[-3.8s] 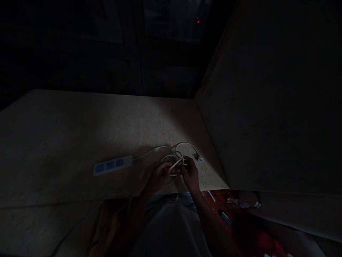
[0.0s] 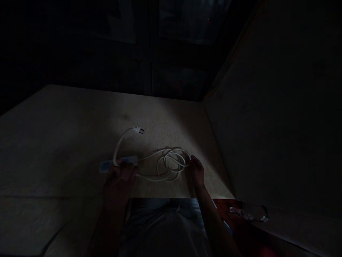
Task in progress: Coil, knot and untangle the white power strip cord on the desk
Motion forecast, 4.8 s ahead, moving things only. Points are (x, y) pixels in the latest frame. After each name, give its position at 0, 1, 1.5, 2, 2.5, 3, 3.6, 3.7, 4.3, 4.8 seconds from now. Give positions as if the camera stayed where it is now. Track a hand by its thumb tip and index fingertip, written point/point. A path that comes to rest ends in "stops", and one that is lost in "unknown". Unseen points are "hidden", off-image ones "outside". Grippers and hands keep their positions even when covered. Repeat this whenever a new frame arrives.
white power strip with cord: (168, 163) (176, 165) (178, 164) (179, 160) (186, 161) (181, 163) (171, 164) (170, 164) (169, 164) (168, 166)
left hand: (119, 165)/(121, 166) (163, 157)/(166, 150) (144, 153)/(149, 150) (135, 155)/(136, 148) (181, 160)/(184, 154) (166, 155)/(168, 154) (155, 159)/(156, 158) (154, 160)/(155, 159) (153, 164)/(155, 162) (151, 165)/(153, 163)
right hand: (190, 160)/(191, 156) (218, 172)/(207, 166) (240, 157)/(231, 154) (226, 159)/(220, 163) (223, 174)/(217, 174) unknown

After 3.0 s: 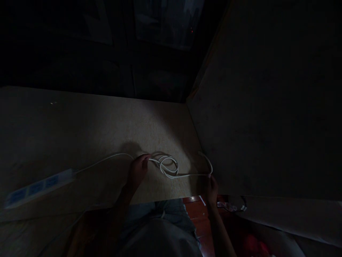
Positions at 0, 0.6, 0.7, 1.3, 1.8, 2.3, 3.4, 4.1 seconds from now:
white power strip with cord: (165, 164) (154, 167) (154, 167) (153, 167) (152, 169) (151, 170) (150, 170) (151, 175)
left hand: (148, 158)/(151, 157) (137, 163)/(139, 162) (136, 164)/(138, 163) (136, 169)/(138, 166) (134, 170)/(137, 167) (132, 171)/(136, 169) stops

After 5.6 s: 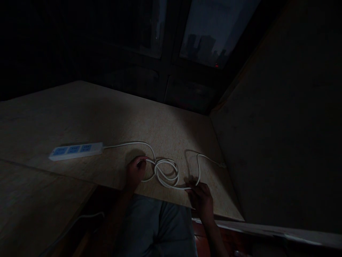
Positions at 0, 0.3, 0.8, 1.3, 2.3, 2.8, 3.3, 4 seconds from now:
left hand: (144, 161)/(147, 159) (147, 163)/(151, 161) (157, 168)/(158, 164) (157, 167)/(158, 166) (151, 161)/(151, 161) (148, 160)/(149, 159) (148, 159)/(150, 158) (153, 162)/(152, 158)
right hand: (189, 190)/(187, 184) (193, 189)/(192, 186) (194, 191)/(193, 188) (190, 189)/(189, 185) (191, 190)/(187, 180) (192, 189)/(198, 174) (193, 174)/(189, 164) (197, 168)/(196, 169)

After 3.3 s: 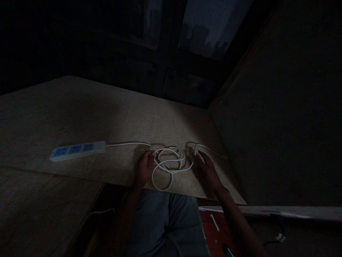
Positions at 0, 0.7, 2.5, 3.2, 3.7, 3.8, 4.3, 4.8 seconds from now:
white power strip with cord: (167, 161) (168, 160) (155, 155) (158, 154) (161, 159) (162, 159) (161, 156) (163, 157)
left hand: (154, 154)/(155, 154) (159, 157)/(157, 154) (142, 153)/(146, 156) (99, 155)/(106, 155) (117, 179)/(99, 174) (132, 178)/(104, 169) (171, 182)/(169, 168) (180, 163)/(180, 162)
right hand: (198, 166)/(194, 156) (201, 160)/(200, 161) (161, 165)/(158, 163) (192, 159)/(191, 158) (192, 160)/(189, 160) (192, 160)/(189, 160) (191, 162)/(190, 164) (192, 159)/(192, 163)

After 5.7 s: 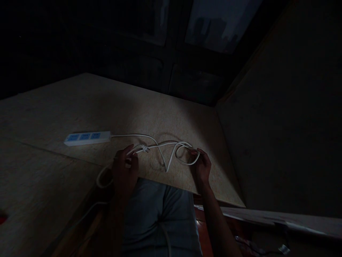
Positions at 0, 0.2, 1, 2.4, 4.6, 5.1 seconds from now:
left hand: (135, 154)/(133, 146) (148, 156)/(144, 146) (153, 165)/(148, 150) (141, 151)/(145, 157) (127, 113)/(128, 120) (113, 128)/(111, 130)
right hand: (197, 156)/(197, 150) (200, 155)/(198, 151) (188, 157)/(189, 152) (189, 165)/(183, 159) (200, 156)/(203, 153) (201, 158)/(206, 153)

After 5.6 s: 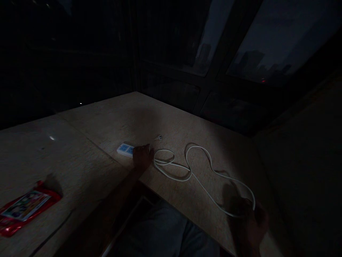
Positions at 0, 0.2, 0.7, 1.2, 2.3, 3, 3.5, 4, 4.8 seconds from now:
white power strip with cord: (188, 169) (191, 171) (196, 171) (193, 170) (212, 177) (225, 177) (214, 172) (202, 172) (208, 177)
left hand: (153, 149)/(150, 146) (156, 152)/(151, 147) (164, 159)/(155, 150) (161, 157)/(161, 156) (221, 184)/(225, 177) (220, 181)/(220, 185) (206, 173)/(203, 172) (193, 162)/(192, 165) (214, 200)/(219, 195)

